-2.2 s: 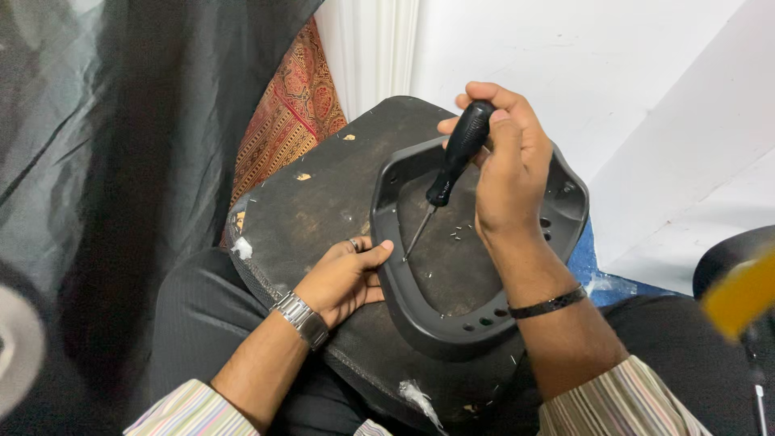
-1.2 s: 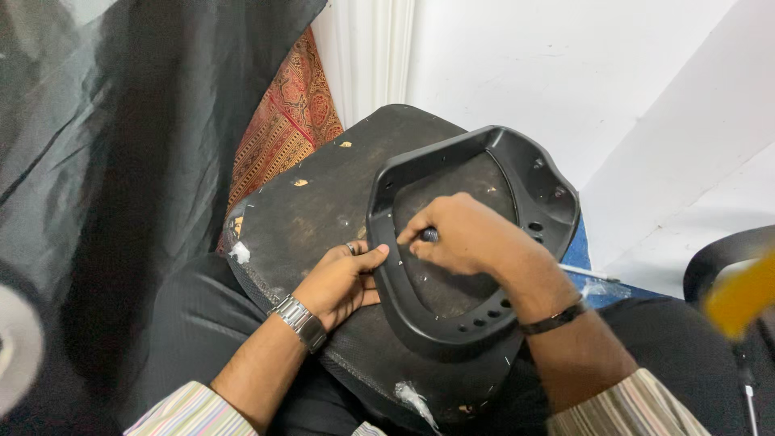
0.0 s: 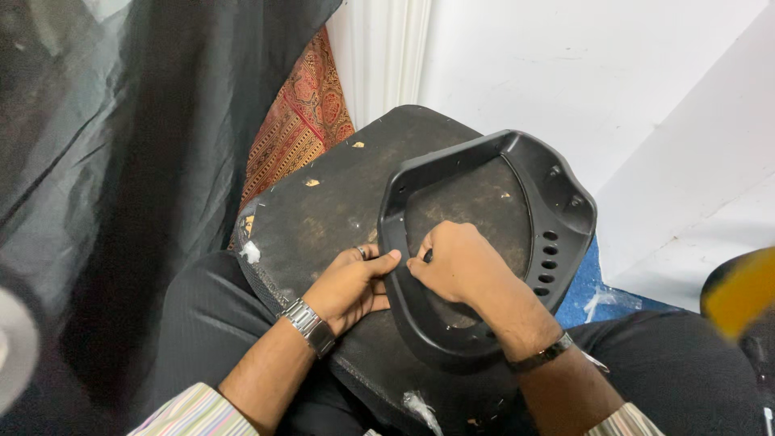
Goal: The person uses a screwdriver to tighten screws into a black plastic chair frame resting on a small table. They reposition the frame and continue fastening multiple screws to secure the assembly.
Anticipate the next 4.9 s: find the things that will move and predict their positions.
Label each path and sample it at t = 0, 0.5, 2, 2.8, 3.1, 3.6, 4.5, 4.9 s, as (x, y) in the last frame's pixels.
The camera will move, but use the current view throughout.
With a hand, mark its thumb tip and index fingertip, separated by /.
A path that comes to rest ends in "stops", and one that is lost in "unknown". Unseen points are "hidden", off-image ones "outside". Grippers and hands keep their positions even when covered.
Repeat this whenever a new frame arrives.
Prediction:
black-handled screwdriver: (429, 256) (452, 236) (442, 289) (507, 155) (471, 173) (439, 172) (441, 170) (425, 167)
black plastic chair armrest frame: (412, 308) (411, 307) (414, 285) (435, 302) stops
left hand: (395, 253)/(399, 259) (393, 253)/(398, 258) (376, 232)/(392, 247) (388, 248)/(398, 255) stops
right hand: (413, 264)/(423, 262) (446, 243)/(452, 240) (436, 329)/(448, 298) (496, 181)/(505, 120) (472, 154)/(505, 94) (435, 157)/(466, 99) (436, 152)/(463, 94) (426, 154)/(440, 92)

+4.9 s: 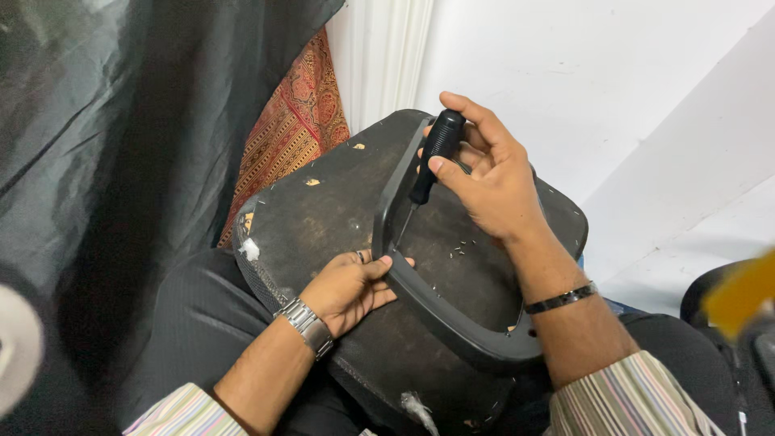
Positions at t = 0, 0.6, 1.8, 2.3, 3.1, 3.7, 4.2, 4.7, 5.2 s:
right hand: (431, 161)/(446, 100) (445, 128)/(448, 101) (455, 123)/(449, 110) (436, 126)/(438, 105) (447, 121)/(434, 105) (454, 117)/(441, 105) (436, 125)/(437, 101) (443, 124)/(441, 101) (437, 132)/(441, 102)

